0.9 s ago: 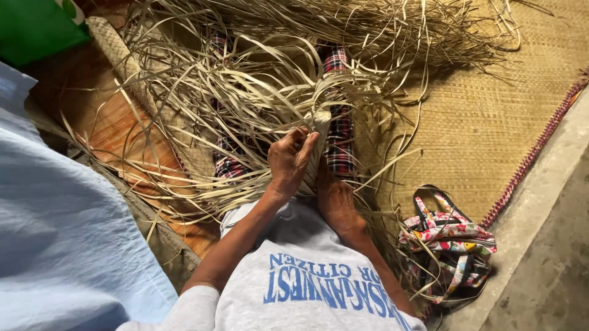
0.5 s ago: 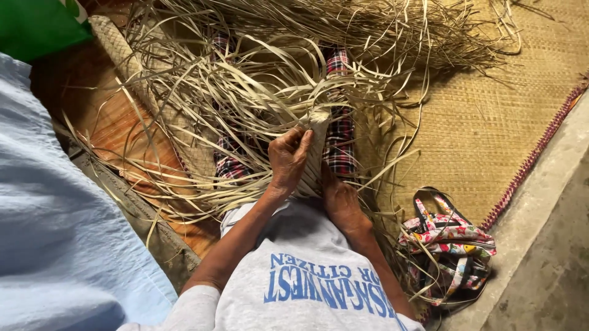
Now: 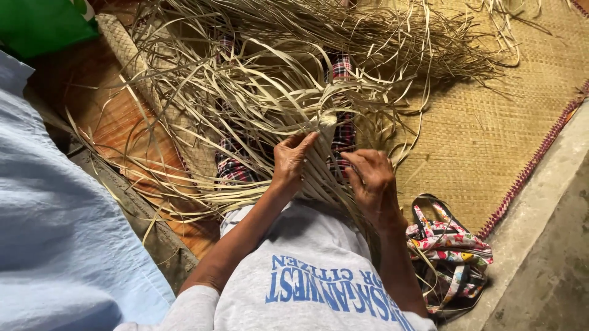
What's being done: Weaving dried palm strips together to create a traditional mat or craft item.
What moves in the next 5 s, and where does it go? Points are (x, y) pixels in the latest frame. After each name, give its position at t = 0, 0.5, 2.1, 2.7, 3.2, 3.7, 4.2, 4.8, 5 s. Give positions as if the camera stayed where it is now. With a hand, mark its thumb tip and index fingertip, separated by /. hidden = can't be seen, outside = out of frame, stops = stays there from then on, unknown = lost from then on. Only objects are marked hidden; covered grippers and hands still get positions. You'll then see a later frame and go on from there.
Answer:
left hand: (324, 130)/(318, 134) (324, 136)/(318, 134) (313, 161)/(291, 144) (128, 132)/(123, 126) (144, 137)/(81, 134) (304, 128)/(301, 136) (309, 138)/(308, 144) (315, 148)/(312, 156) (319, 150)/(316, 158)
right hand: (346, 169)/(342, 155) (319, 128)/(313, 127) outside (313, 161)/(335, 125) (303, 167)/(331, 130) (303, 168)/(331, 133) (310, 169)/(333, 138) (340, 147)/(337, 152) (319, 139)/(317, 141)

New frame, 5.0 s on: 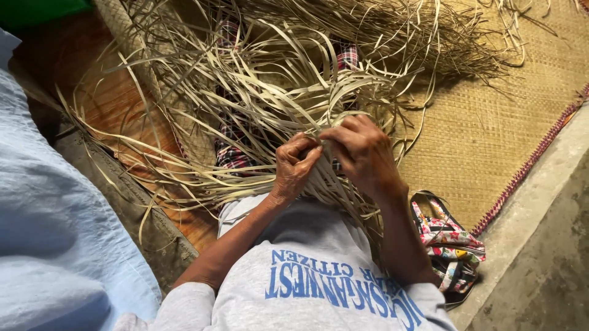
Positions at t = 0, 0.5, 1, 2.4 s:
left hand: (325, 147)/(322, 155) (320, 146)/(319, 151) (323, 141)/(325, 148) (319, 137)/(322, 141)
right hand: (327, 135)/(324, 137) (312, 141)/(320, 146) (336, 165)/(332, 165) (343, 143)/(338, 161)

